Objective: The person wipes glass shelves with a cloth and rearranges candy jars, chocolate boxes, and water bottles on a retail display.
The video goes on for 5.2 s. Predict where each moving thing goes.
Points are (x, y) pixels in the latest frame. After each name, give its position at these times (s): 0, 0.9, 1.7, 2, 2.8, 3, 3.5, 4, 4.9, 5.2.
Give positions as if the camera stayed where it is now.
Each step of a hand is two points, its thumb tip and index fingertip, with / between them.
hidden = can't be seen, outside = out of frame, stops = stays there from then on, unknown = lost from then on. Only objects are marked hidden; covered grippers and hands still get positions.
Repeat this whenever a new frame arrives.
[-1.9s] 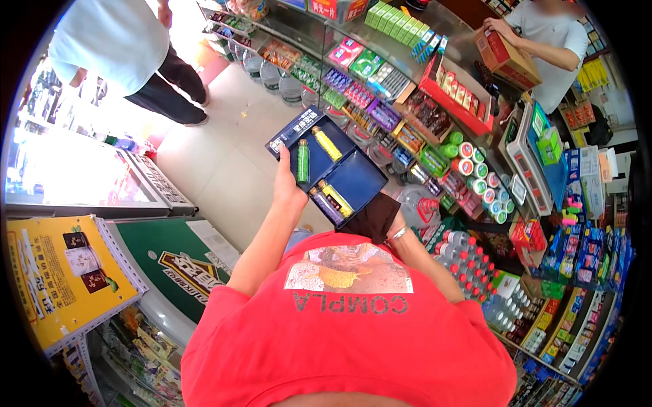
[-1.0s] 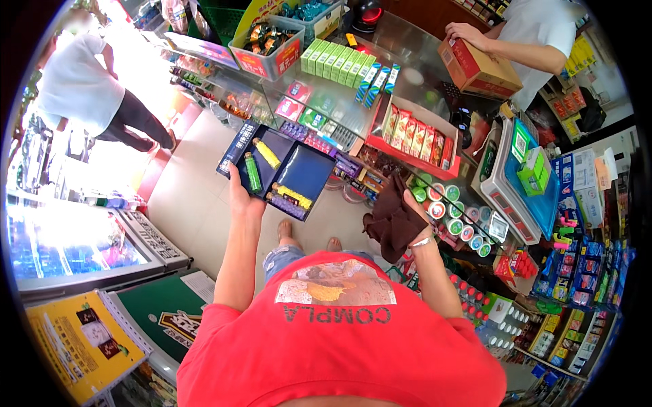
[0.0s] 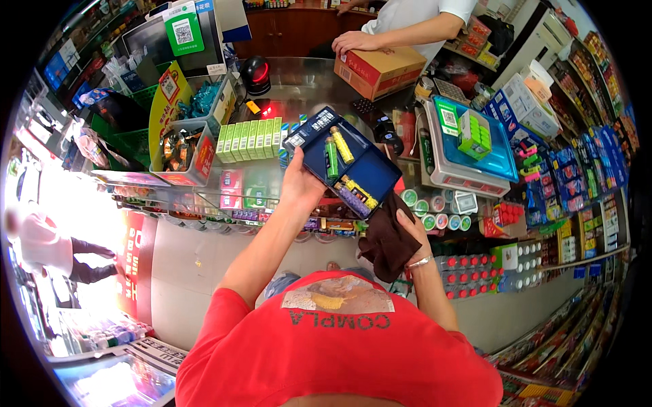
dark brown cloth: (388, 239) (421, 216) (278, 265) (212, 304) (223, 238) (224, 216) (236, 211) (168, 199) (176, 177) (179, 187)
left hand: (296, 147)/(317, 142) (310, 186)/(326, 183) (277, 280)/(279, 260) (212, 308)/(211, 296) (180, 295)/(183, 287) (175, 292)/(180, 289) (176, 284)/(182, 283) (180, 264)/(184, 262) stops
right hand: (400, 210)/(389, 201) (427, 194)/(418, 189) (275, 252)/(264, 242) (210, 295)/(207, 284) (220, 227)/(229, 221) (225, 204)/(235, 202) (233, 197)/(245, 187) (171, 203)/(166, 194) (173, 173)/(169, 162) (178, 185)/(177, 182)

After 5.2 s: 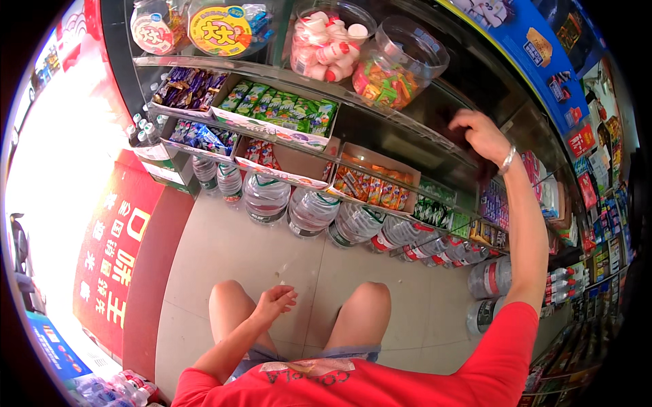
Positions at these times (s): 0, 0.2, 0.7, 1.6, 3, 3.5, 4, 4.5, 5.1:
dark brown cloth: (461, 137) (492, 158) (484, 183) (500, 155) (440, 123) (348, 68) (484, 120) (331, 2) (475, 82)
clear jar of multicolored candies: (397, 66) (397, 66) (396, 65) (438, 85) (278, 242) (264, 248) (260, 239) (266, 248) (267, 220)
clear jar of pink and white bottle candies: (328, 44) (328, 44) (342, 52) (369, 71) (202, 214) (184, 219) (178, 207) (183, 220) (176, 185)
left hand: (292, 293)/(293, 289) (288, 280)/(286, 267) (365, 44)/(387, 20) (414, 52)/(409, 44) (231, 255)/(239, 250) (215, 261)/(221, 256) (206, 255)/(214, 246) (213, 267)/(220, 259) (204, 240)/(211, 229)
right hand: (470, 133)/(453, 128) (494, 149)/(483, 144) (510, 198)/(501, 177) (516, 159)/(510, 138) (450, 124)/(436, 122) (364, 79)/(341, 54) (491, 116)/(483, 113) (343, 11)/outside (473, 80)/(479, 69)

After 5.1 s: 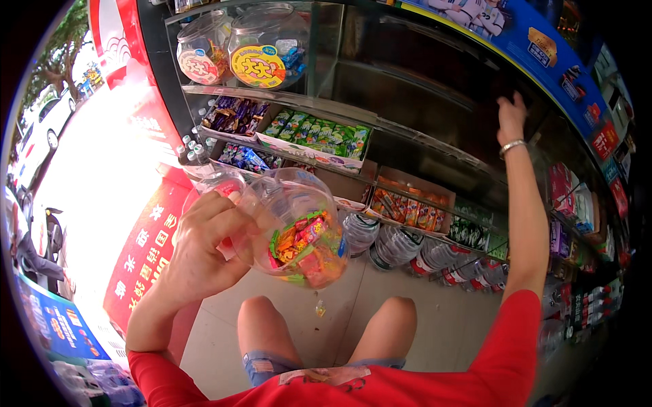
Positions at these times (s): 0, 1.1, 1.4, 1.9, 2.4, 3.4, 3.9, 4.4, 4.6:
dark brown cloth: (497, 97) (356, 32) (363, 48) (389, 41) (538, 126) (482, 86) (558, 129) (350, 25) (393, 55)
clear jar of multicolored candies: (298, 231) (257, 260) (271, 248) (298, 254) (309, 264) (275, 289) (293, 281) (240, 292) (237, 283)
clear jar of pink and white bottle candies: (221, 196) (191, 233) (204, 222) (236, 220) (250, 229) (222, 283) (227, 255) (180, 284) (179, 276)
left hand: (242, 243)/(248, 233) (207, 272)/(214, 265) (220, 260)/(227, 255) (249, 261)/(257, 254) (259, 270)/(267, 262) (227, 296)/(227, 289) (243, 290)/(248, 281) (202, 310)/(203, 303) (199, 299)/(201, 293)
right hand: (495, 94)/(500, 83) (373, 39)/(358, 22) (376, 72)/(360, 62) (419, 53)/(409, 34) (554, 126)/(557, 114) (451, 84)/(461, 64) (573, 122)/(561, 110) (391, 3)/outside (372, 20)/(363, 13)

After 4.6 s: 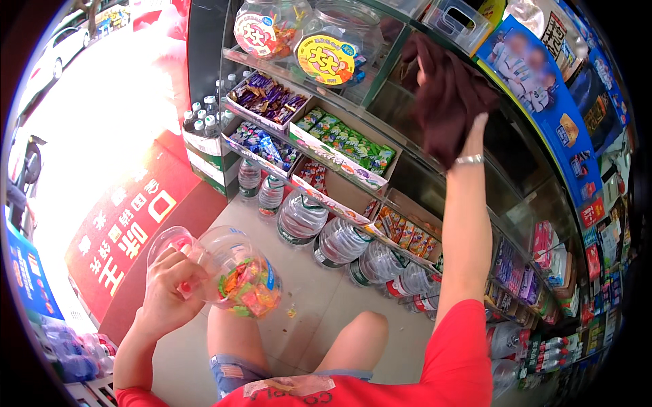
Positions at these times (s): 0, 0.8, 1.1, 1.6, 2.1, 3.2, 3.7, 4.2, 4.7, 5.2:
dark brown cloth: (448, 97) (365, 94) (405, 170) (383, 102) (495, 241) (447, 308) (456, 281) (460, 251) (473, 256) (475, 258)
clear jar of multicolored candies: (239, 275) (246, 260) (284, 239) (343, 206) (463, 150) (453, 154) stops
clear jar of pink and white bottle candies: (175, 254) (184, 230) (206, 194) (261, 147) (396, 142) (406, 100) stops
left hand: (196, 286)/(200, 280) (201, 266)/(204, 263) (225, 243)/(230, 234) (272, 208)/(282, 190) (442, 125)/(440, 115) (395, 201)/(423, 185) (353, 191)/(370, 167) (344, 174)/(349, 159) (350, 173)/(347, 161) (344, 174)/(343, 162)
right hand: (443, 60)/(436, 50) (375, 91)/(375, 85) (417, 133)/(411, 115) (386, 109)/(375, 107) (512, 253)/(512, 232) (463, 304)/(464, 286) (480, 268)/(476, 256) (465, 235)/(477, 225) (487, 241)/(487, 242) (490, 237)/(492, 235)

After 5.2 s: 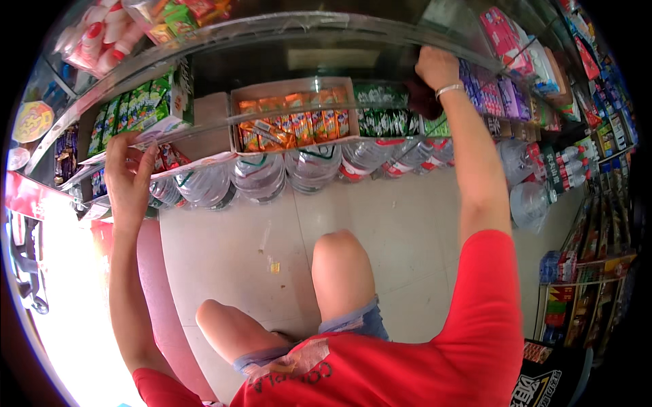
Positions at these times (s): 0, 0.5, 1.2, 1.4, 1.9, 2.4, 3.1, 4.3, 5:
dark brown cloth: (421, 92) (416, 92) (429, 91) (418, 73) (411, 41) (411, 70) (432, 31) (442, 51) (190, 75)
left hand: (149, 147)/(141, 135) (140, 153)/(127, 126) (116, 162)/(121, 157) (121, 165)/(125, 161) (138, 187)/(141, 184) (139, 203)/(143, 198) (130, 240)/(134, 235) (101, 172)/(118, 168) (103, 146)/(122, 165)
right hand: (424, 57)/(426, 53) (417, 61)/(414, 56) (450, 76)/(447, 73) (452, 63)/(456, 51) (425, 24)/(419, 13) (448, 38)/(439, 29) (457, 23)/(444, 8) (466, 48)/(457, 22) (195, 0)/(155, 8)

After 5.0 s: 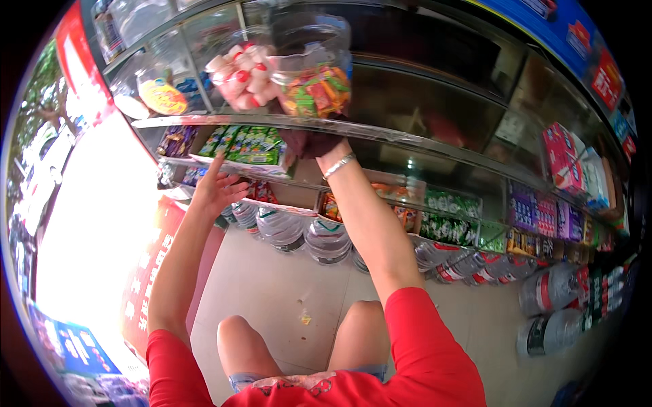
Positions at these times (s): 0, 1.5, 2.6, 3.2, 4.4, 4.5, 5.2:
dark brown cloth: (308, 140) (432, 155) (265, 131) (286, 160) (326, 155) (350, 158) (222, 147)
cardboard box of green candy packets: (244, 148) (202, 229) (206, 276) (218, 270) (207, 278) (207, 279) (197, 255)
left hand: (220, 153)/(225, 174) (157, 231)/(167, 228) (169, 286)/(174, 272) (179, 282)/(184, 265) (169, 287)/(173, 271) (170, 287)/(174, 272) (154, 257)/(162, 246)
right hand: (325, 81)/(293, 74) (420, 154)/(442, 147) (272, 123)/(258, 110) (301, 157)/(284, 149) (325, 137)/(330, 127) (348, 139)/(356, 128) (237, 143)/(233, 133)

